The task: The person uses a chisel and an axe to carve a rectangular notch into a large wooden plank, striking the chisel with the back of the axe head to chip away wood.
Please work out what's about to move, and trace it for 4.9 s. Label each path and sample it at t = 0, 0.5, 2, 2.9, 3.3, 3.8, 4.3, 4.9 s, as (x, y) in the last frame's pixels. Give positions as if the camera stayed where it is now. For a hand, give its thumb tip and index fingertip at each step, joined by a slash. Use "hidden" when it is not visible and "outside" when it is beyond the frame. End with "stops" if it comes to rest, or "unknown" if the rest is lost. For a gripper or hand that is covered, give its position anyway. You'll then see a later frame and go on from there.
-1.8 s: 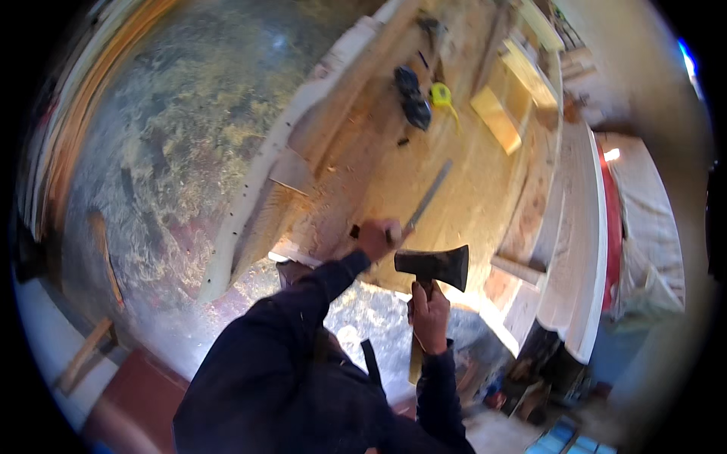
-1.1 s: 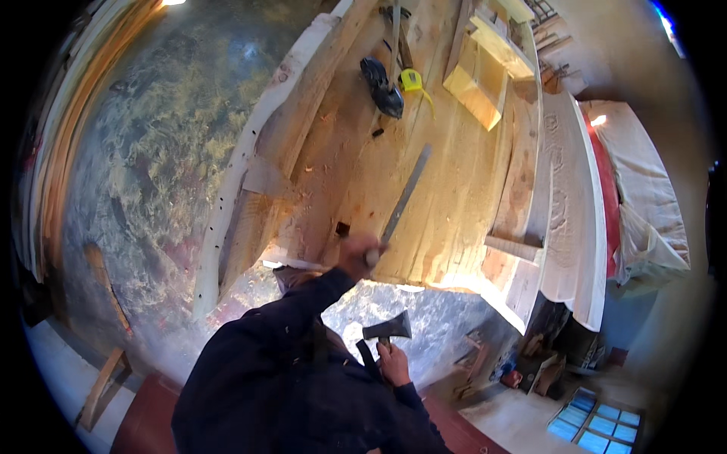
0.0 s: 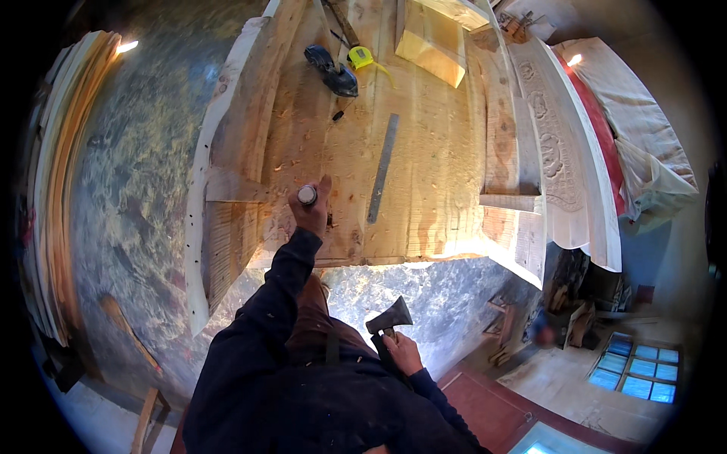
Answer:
wood chisel: (308, 196) (329, 182) (326, 201) (318, 161) (332, 187) (341, 199) (357, 215) (335, 223)
axe with wooden handle: (390, 322) (437, 236) (399, 327) (389, 299) (408, 241) (386, 185) (401, 231) (396, 320)
left hand: (324, 179)/(319, 198) (348, 174)/(340, 190) (354, 155)/(333, 168) (336, 156)/(330, 169) (350, 175)/(341, 193) (358, 197)/(348, 207) (369, 193)/(353, 206) (385, 250)/(370, 251)
right hand: (385, 337)/(390, 341) (431, 257)/(424, 265) (395, 338)/(394, 351) (386, 319)/(387, 324) (398, 267)/(401, 276) (386, 217)/(396, 220) (391, 241)/(395, 250) (392, 334)/(395, 343)

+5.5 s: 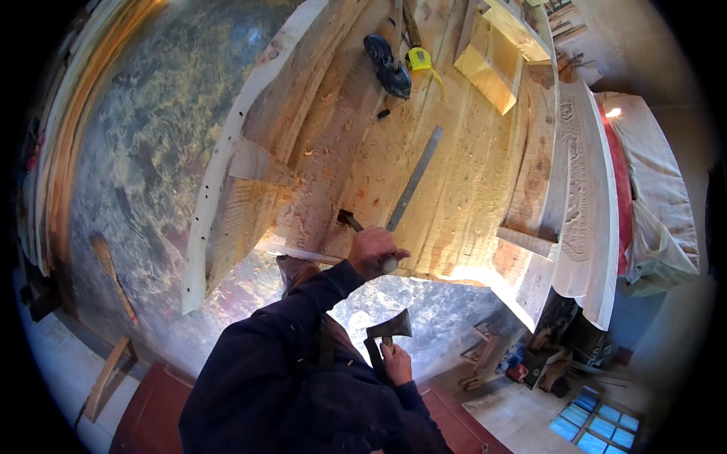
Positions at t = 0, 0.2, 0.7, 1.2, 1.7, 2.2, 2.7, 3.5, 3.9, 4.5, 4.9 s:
wood chisel: (370, 242) (361, 240) (345, 188) (340, 208) (338, 194) (298, 214) (281, 237) (343, 185) (348, 177) (356, 174) (376, 170)
axe with wooden handle: (389, 331) (395, 322) (464, 221) (417, 214) (389, 365) (376, 352) (359, 368) (348, 374) (351, 373) (340, 379) (352, 367)
left hand: (407, 251)/(386, 254) (383, 227)/(369, 232) (370, 188)/(361, 195) (363, 201)/(353, 205) (372, 163)/(350, 173) (323, 184)/(309, 197) (300, 205)/(290, 225) (362, 166)/(347, 176) (372, 162)/(356, 171) (380, 164)/(370, 170) (401, 169)/(387, 179)
right hand: (384, 349)/(385, 352) (389, 337)/(390, 344) (442, 261)/(442, 254) (402, 246)/(407, 242) (383, 373)/(380, 383) (367, 364)/(365, 370) (344, 369)/(346, 374) (336, 386)/(336, 394) (341, 384)/(342, 391) (331, 390)/(334, 397) (341, 380)/(345, 386)

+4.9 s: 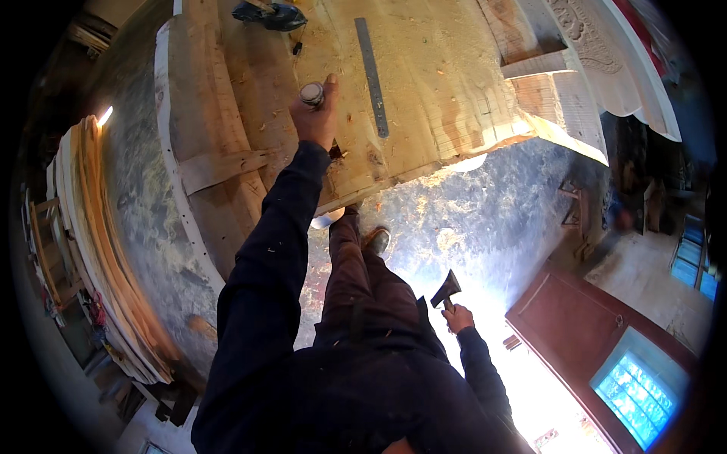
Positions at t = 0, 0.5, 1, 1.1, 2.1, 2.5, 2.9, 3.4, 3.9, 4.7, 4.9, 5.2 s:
wood chisel: (312, 98) (314, 101) hidden hidden (314, 139) (316, 137) (331, 151) (351, 170) (322, 134) (348, 169) (354, 177) (344, 147)
axe with wooden handle: (446, 293) (435, 169) (321, 107) (327, 105) (358, 108) (310, 101) (339, 125) (427, 194) (415, 19) (335, 128) (383, 142) (411, 170)
left hand: (333, 80)/(330, 98) (332, 87)/(328, 99) (340, 109)/(332, 106) (339, 113)/(332, 109) (338, 133)/(335, 130) (335, 133)/(329, 137) (353, 139)/(350, 131) (369, 155)/(354, 167) (346, 120)/(331, 139) (361, 136)/(354, 136) (376, 165)/(365, 164) (367, 136)/(352, 152)
right hand: (441, 311)/(449, 315) (423, 200)/(432, 195) (338, 136)/(350, 117) (336, 139)/(350, 122) (320, 175)/(330, 140) (308, 145)/(330, 134) (346, 165)/(363, 152) (416, 218)/(421, 220) (357, 92)/(361, 89) (350, 158)/(367, 150) (380, 174)/(391, 172) (408, 196)/(416, 199)

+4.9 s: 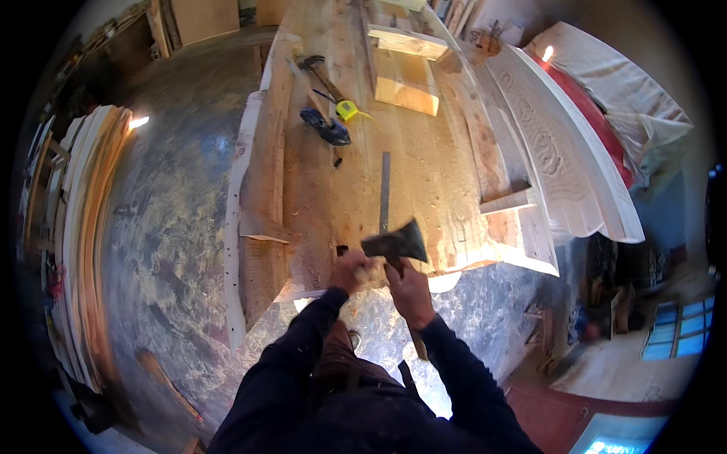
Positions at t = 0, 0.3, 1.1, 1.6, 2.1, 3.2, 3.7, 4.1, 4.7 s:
wood chisel: (360, 272) (359, 248) (355, 231) (354, 239) (353, 231) (345, 221) (347, 224) (345, 235) (378, 250)
axe with wooden handle: (394, 247) (407, 272) (378, 210) (380, 223) (438, 338) (418, 230) (371, 177) (370, 230) (425, 368)
left hand: (379, 267)/(371, 265) (377, 244)/(364, 253) (373, 234)/(368, 236) (371, 243)/(367, 237) (370, 192)/(354, 204) (360, 213)/(354, 228) (359, 222)/(355, 232) (359, 234)/(354, 239) (393, 243)/(379, 250)
right hand: (388, 267)/(394, 269) (402, 288)/(405, 293) (377, 245)/(385, 236) (381, 258)/(385, 254) (432, 347)/(430, 359) (406, 251)/(408, 263) (368, 198)/(379, 210) (371, 254)/(380, 254) (418, 378)/(416, 390)

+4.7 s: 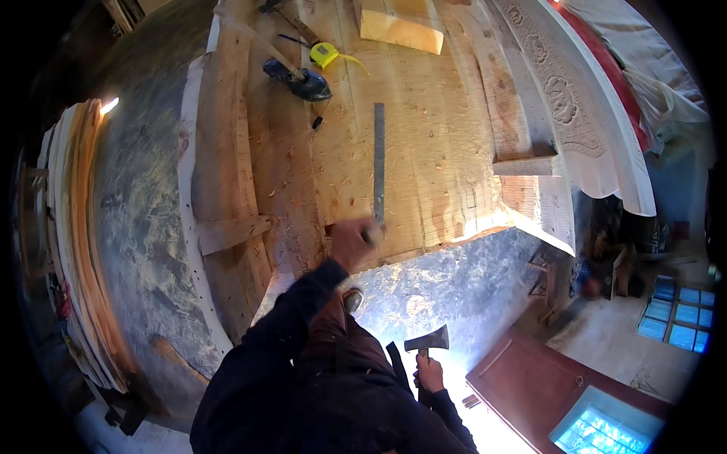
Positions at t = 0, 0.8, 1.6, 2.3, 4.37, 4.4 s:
wood chisel: (368, 234) (336, 270) (342, 261) stops
axe with wooden handle: (426, 344) (400, 324) (403, 311) (399, 312) (405, 286) (406, 290)
left hand: (386, 225)/(369, 232) (360, 277)/(351, 276) (366, 263)/(362, 257) (369, 261)/(365, 255) (363, 249)/(354, 253) (363, 249)/(353, 253)
right hand: (419, 355)/(418, 366) (396, 346)/(397, 348) (397, 328)/(402, 336) (394, 331)/(401, 338) (391, 302)/(399, 303) (392, 304)/(399, 305)

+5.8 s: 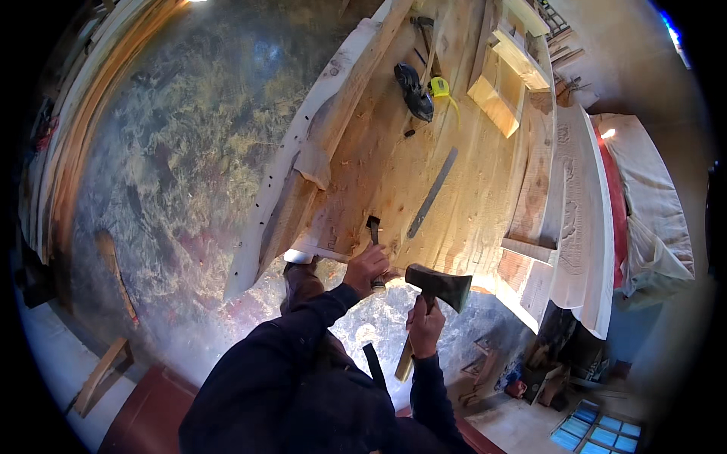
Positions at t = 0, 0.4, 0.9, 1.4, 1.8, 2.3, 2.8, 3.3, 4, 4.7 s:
wood chisel: (376, 250) (392, 239) (392, 234) (392, 235) (388, 244) (381, 192) (379, 262) (376, 267) (379, 252) (377, 253)
axe with wooden handle: (435, 289) (464, 294) (432, 253) (426, 261) (417, 266) (414, 346) (395, 339) (390, 340) (398, 326) (412, 341)
left hand: (397, 270)/(384, 267) (411, 237)/(393, 239) (402, 235)/(392, 236) (408, 230)/(391, 231) (404, 243)/(387, 245) (406, 173)/(390, 181) (396, 259)/(385, 258) (395, 281)/(390, 275) (395, 262)/(401, 254) (393, 261)/(398, 255)
right hand: (418, 298)/(414, 304) (444, 302)/(437, 307) (421, 264)/(423, 265) (415, 273)/(417, 279) (405, 284)/(409, 287) (405, 352)/(397, 364) (386, 349)/(380, 362) (381, 352)/(377, 365) (388, 336)/(389, 343) (391, 339)/(395, 334)

